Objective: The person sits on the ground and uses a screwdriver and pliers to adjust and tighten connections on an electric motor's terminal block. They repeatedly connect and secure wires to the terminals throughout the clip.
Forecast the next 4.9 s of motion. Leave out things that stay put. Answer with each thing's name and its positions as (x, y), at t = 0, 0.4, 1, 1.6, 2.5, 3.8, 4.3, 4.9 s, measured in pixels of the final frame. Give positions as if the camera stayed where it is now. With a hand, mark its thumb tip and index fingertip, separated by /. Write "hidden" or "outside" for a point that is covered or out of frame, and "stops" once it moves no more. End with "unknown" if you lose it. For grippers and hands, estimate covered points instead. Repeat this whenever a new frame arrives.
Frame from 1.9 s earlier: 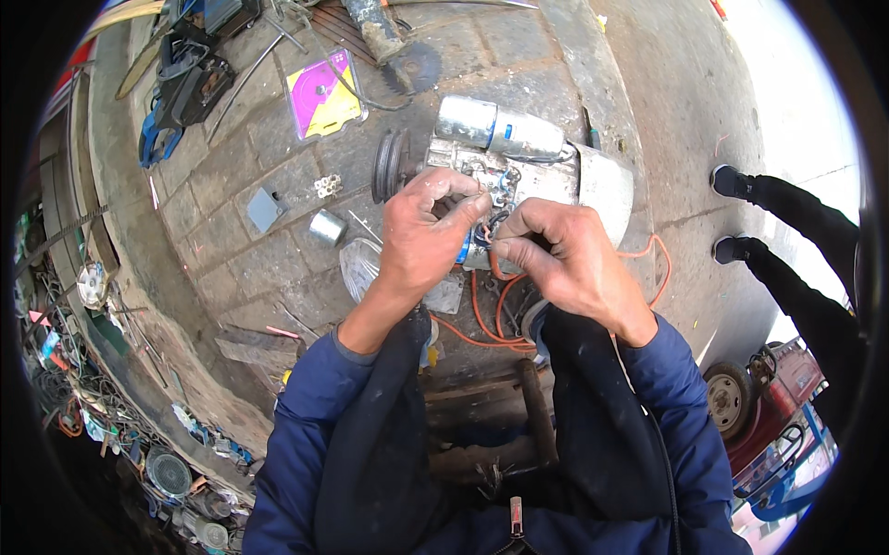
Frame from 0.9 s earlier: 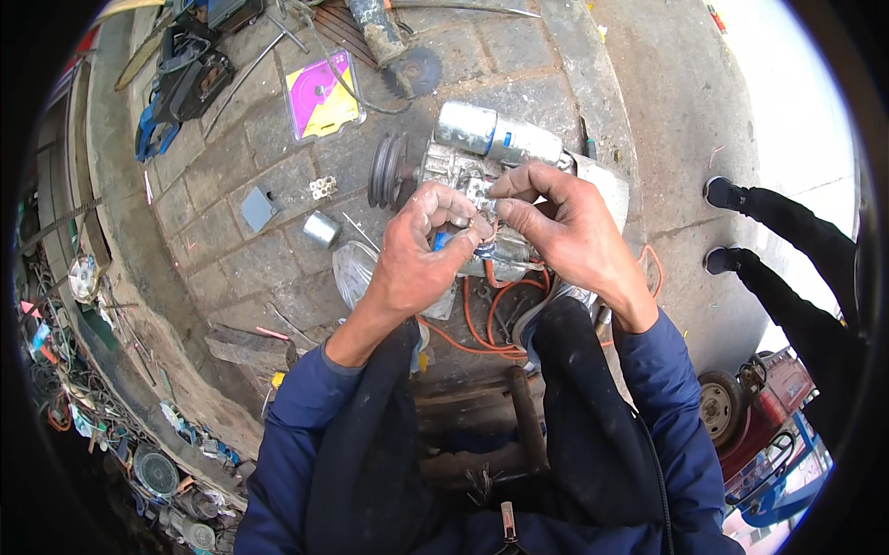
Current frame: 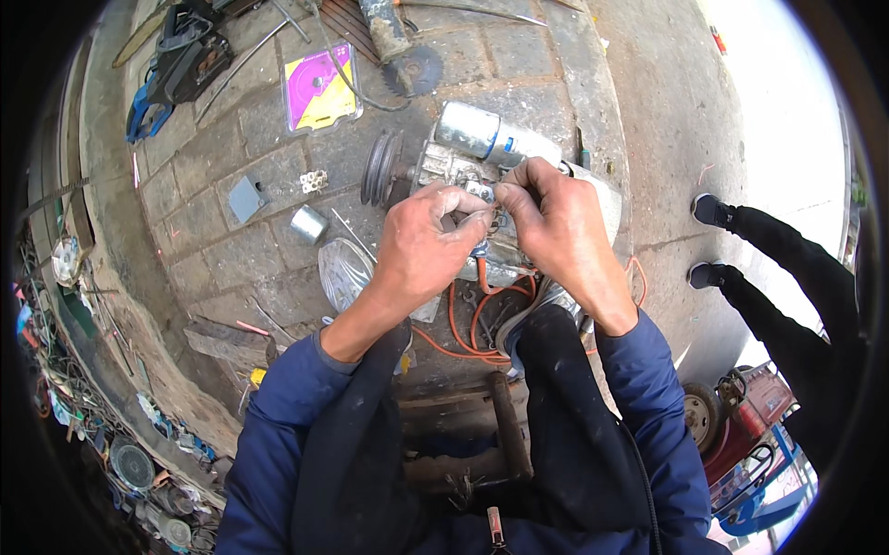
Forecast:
screwdriver with orange and black handle: hidden (612, 270) (585, 242) (543, 235) (567, 239) (575, 245) (566, 255) (576, 264)
right hand: (502, 190)/(515, 193) (679, 185)/(659, 196) (843, 319)/(791, 277) (772, 291)/(694, 191) (604, 291)/(602, 244) (625, 281)/(619, 240) (620, 304)/(605, 282) (629, 318)/(616, 307)

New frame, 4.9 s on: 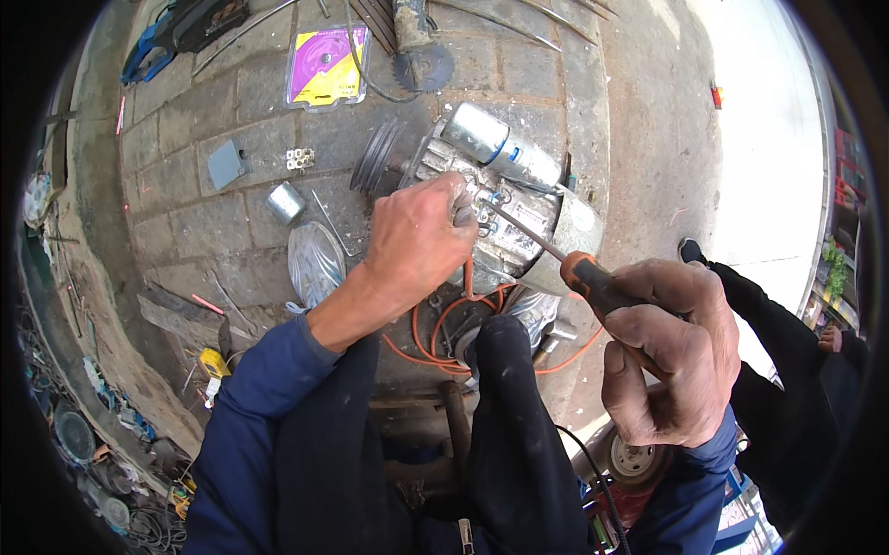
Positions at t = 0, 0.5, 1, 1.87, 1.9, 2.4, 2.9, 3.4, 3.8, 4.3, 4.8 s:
screwdriver with orange and black handle: (583, 273) (586, 277) (603, 257) hidden hidden hidden hidden hidden (599, 236) hidden hidden
right hand: (623, 330)/(622, 316) (623, 335)/(622, 326) (622, 313)/(679, 264) (492, 216)/(497, 200) (492, 216)/(497, 201) (489, 211)/(495, 199) (491, 213)/(502, 205) (489, 215)/(495, 203) (488, 216)/(490, 200) (497, 210)/(485, 184) (494, 196)/(499, 188)

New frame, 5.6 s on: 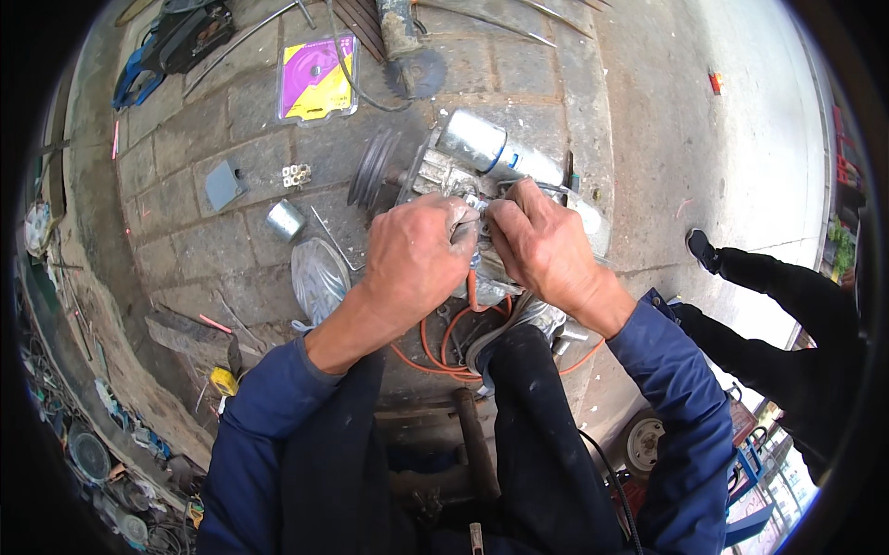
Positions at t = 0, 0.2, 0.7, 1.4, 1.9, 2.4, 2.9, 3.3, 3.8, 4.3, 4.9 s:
screwdriver with orange and black handle: hidden hidden (516, 232) (535, 295) (549, 266) (562, 236) (577, 236) (709, 304) (710, 270) (704, 271) (627, 269)
left hand: (467, 227)/(467, 212) (471, 225)/(468, 213) (469, 224)/(467, 214) (463, 227)/(462, 214) (461, 225)/(451, 209) (464, 222)/(451, 206) (461, 214)/(448, 212) (450, 211)/(439, 207) (456, 212)/(447, 207) (466, 211)/(451, 205) (467, 214)/(454, 208)
right hand: (499, 228)/(497, 214) (500, 228)/(499, 215) (492, 224)/(500, 218) (494, 223)/(478, 223) (537, 232)/(512, 220) (551, 231)/(525, 218) (565, 228)/(539, 215) (766, 244)/(755, 206) (762, 202)/(753, 150) (739, 192)/(720, 141) (620, 298)/(670, 266)

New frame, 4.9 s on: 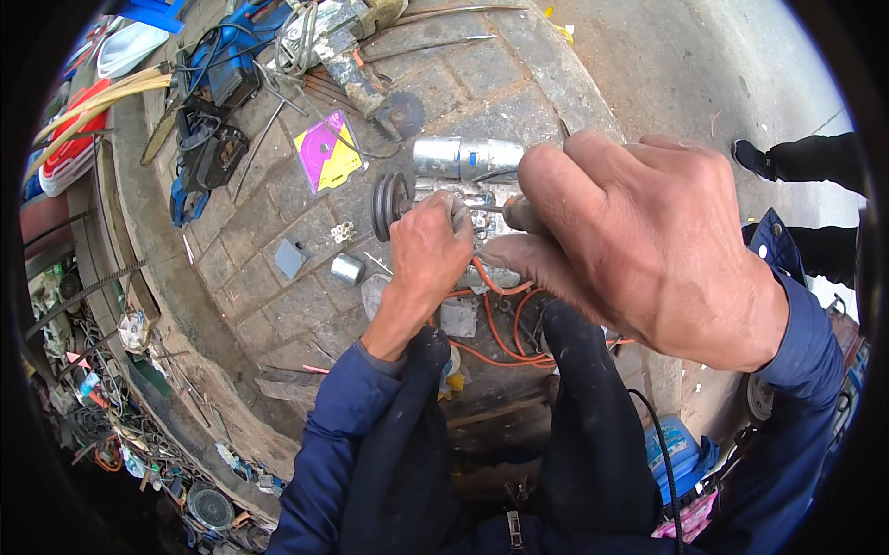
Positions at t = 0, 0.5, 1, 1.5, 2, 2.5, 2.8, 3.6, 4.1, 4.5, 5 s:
screwdriver with orange and black handle: (517, 212) (525, 215) (527, 234) (530, 237) (531, 238) (525, 226) (530, 225) (525, 225) (665, 230) (667, 328) (609, 363)
left hand: (465, 217)/(452, 216) (462, 216)/(453, 216) (458, 211)/(449, 214) (461, 215)/(451, 216) (460, 215)/(449, 217) (459, 215)/(451, 215) (460, 216)/(452, 216) (454, 219)/(448, 218) (459, 215)/(448, 215) (450, 210)/(439, 206) (442, 213)/(443, 204)
right hand: (541, 239)/(547, 191) (531, 230)/(540, 173) (533, 254)/(524, 179) (572, 264)/(547, 192) (542, 267)/(553, 208) (561, 252)/(549, 213) (568, 254)/(555, 211) (561, 267)/(550, 218) (695, 252)/(729, 229) (691, 334)/(682, 333) (609, 379)/(614, 378)

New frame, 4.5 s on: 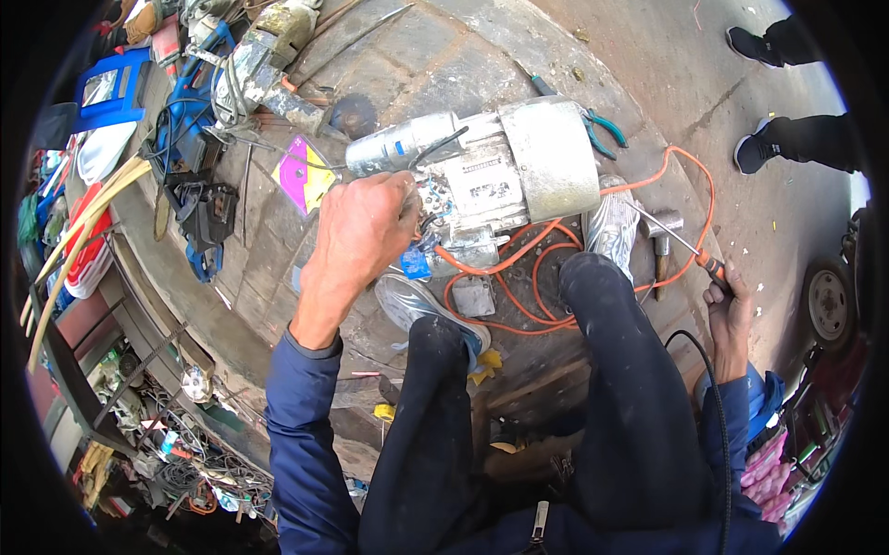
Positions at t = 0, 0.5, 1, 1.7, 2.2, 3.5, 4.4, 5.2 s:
screwdriver with orange and black handle: (706, 261) (656, 306) hidden hidden hidden hidden hidden hidden
pliers with black and teal handles: (538, 82) (538, 82) (538, 82) (538, 82) (550, 83) (471, 219) (457, 225) (454, 227)
right hand: (733, 265)/(723, 265) (659, 324)/(664, 321) (688, 246)/(693, 241) (573, 115)/(578, 104) (573, 111)/(580, 103) (510, 265)/(485, 212) (488, 287)/(487, 249) (478, 292)/(479, 246)

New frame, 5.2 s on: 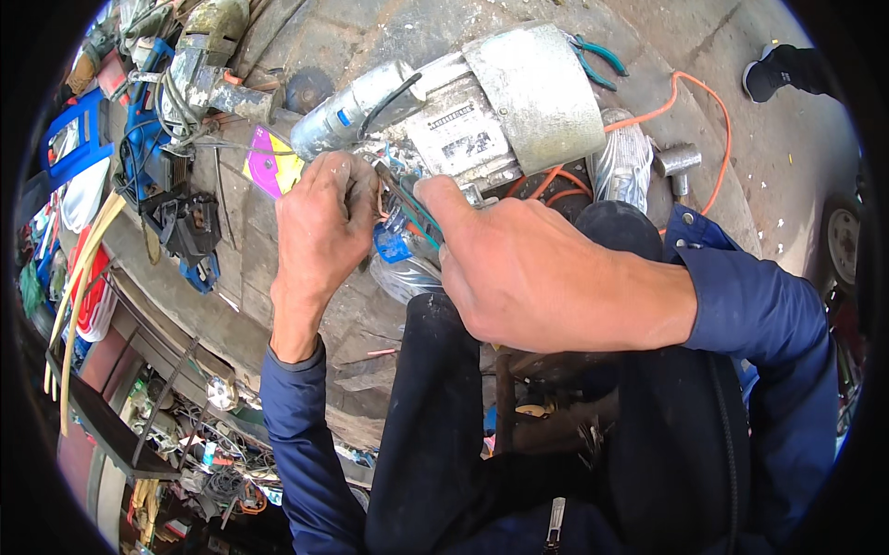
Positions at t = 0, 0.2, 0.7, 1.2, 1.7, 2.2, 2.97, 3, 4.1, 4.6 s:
pliers with black and teal handles: (414, 208) (415, 228) (565, 117) (668, 158) (667, 173) (670, 178) (678, 186) (678, 186) hidden hidden
left hand: (364, 183)/(361, 180) (349, 166)/(341, 162) (324, 212)/(326, 211) (369, 257)/(363, 242) (397, 179)/(390, 154) (389, 160)/(389, 149) (361, 210)/(363, 194) (369, 221)/(370, 205) (418, 230)/(396, 220) (406, 218)/(394, 210)
right hand: (465, 276)/(458, 221) (464, 269)/(452, 216) (617, 166)/(587, 84) (671, 183)/(677, 156) (668, 202)/(675, 181) (667, 199)/(673, 181) (668, 207)/(670, 197) (672, 203)/(674, 193) (420, 219)/(420, 207) (386, 178)/(395, 159)

